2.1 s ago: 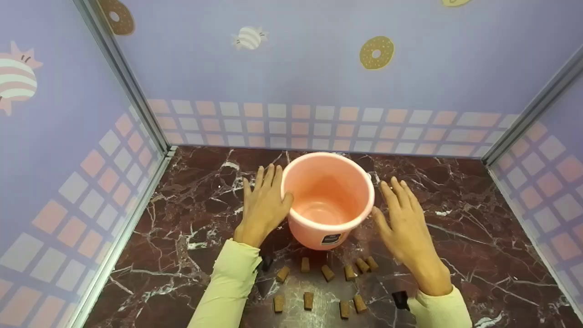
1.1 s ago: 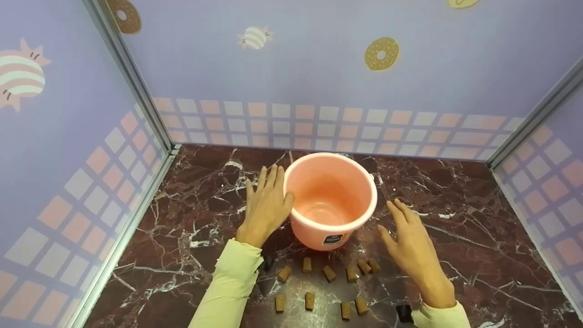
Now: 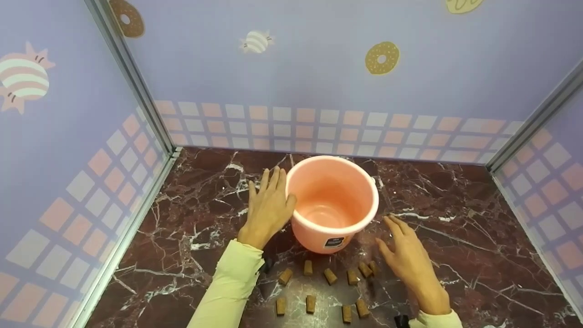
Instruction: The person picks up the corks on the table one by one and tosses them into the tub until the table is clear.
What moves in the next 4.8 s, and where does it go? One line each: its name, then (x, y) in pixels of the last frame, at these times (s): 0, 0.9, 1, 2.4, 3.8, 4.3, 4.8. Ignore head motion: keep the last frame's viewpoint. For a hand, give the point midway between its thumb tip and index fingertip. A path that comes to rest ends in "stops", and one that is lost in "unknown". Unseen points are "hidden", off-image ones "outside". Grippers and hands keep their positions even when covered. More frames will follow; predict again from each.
right hand: (377, 224) (375, 233) (375, 233) (374, 245) (370, 256) (369, 261) (370, 263)

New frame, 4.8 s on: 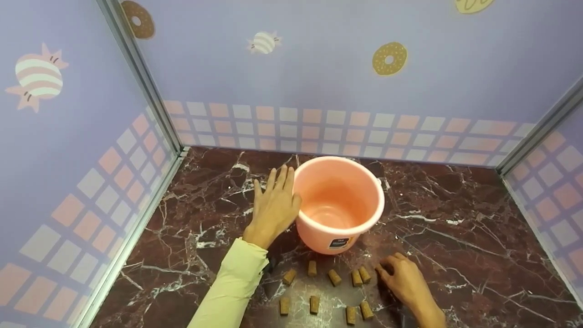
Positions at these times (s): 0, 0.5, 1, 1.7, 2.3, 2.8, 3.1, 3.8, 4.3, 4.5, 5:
brown tapered cork: (382, 270) (381, 269) (383, 267) (385, 260) (387, 253) (388, 247) (389, 243) (391, 234) (391, 227) (391, 224) (390, 217)
right hand: (375, 265) (375, 264) (376, 261) (380, 257) (381, 251) (383, 245) (384, 241) (387, 232) (389, 224) (389, 221) (388, 216)

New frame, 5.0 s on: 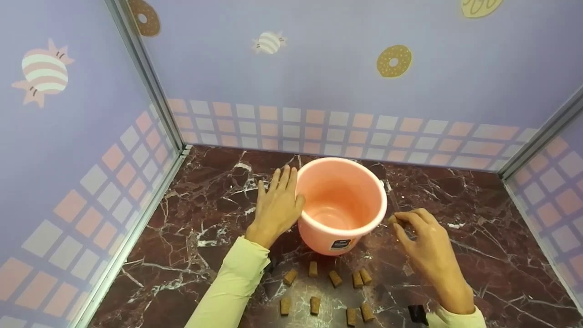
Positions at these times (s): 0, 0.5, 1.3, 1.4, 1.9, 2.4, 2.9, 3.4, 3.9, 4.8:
brown tapered cork: (393, 220) (390, 213) (385, 204) (383, 202) (376, 200) (372, 200) (369, 201) (365, 217) (342, 229) (342, 229)
right hand: (391, 218) (388, 212) (382, 202) (381, 201) (373, 198) (370, 198) (366, 199) (367, 198) (369, 198) (373, 202)

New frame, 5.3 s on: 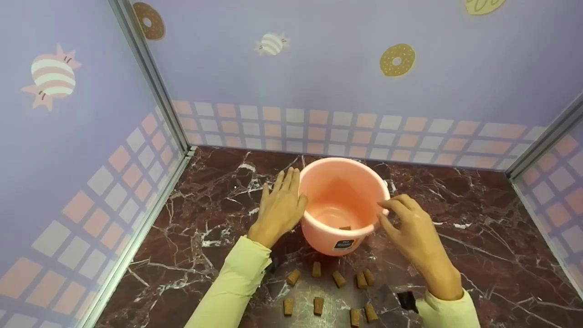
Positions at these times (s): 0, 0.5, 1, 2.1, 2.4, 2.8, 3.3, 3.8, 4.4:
right hand: (376, 205) (377, 211) (382, 216) (384, 226) (383, 229) (383, 231) (382, 236) (380, 240) (375, 245)

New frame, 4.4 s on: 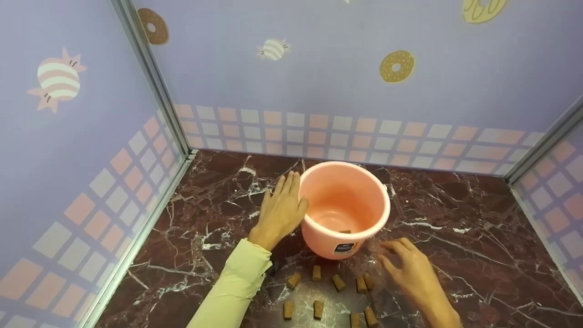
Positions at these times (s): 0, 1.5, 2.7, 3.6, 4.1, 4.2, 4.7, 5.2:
right hand: (375, 249) (370, 261) (367, 272) (363, 275) (358, 278) (358, 279) (360, 276) (364, 275)

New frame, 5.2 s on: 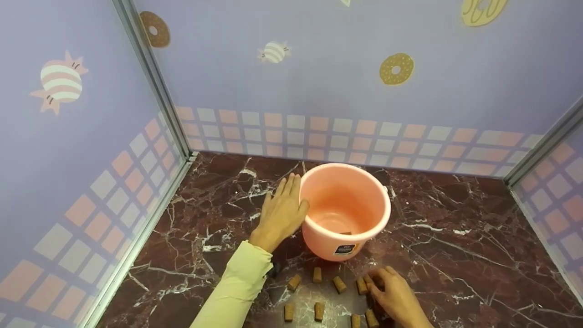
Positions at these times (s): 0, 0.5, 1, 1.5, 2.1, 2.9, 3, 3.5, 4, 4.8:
brown tapered cork: (369, 282) (369, 281) (369, 281) (369, 281) (370, 280) (373, 275) (374, 274) (377, 268) (381, 262) (386, 255)
right hand: (364, 277) (365, 278) (365, 278) (364, 276) (367, 277) (371, 273) (371, 272) (374, 267) (379, 261) (384, 254)

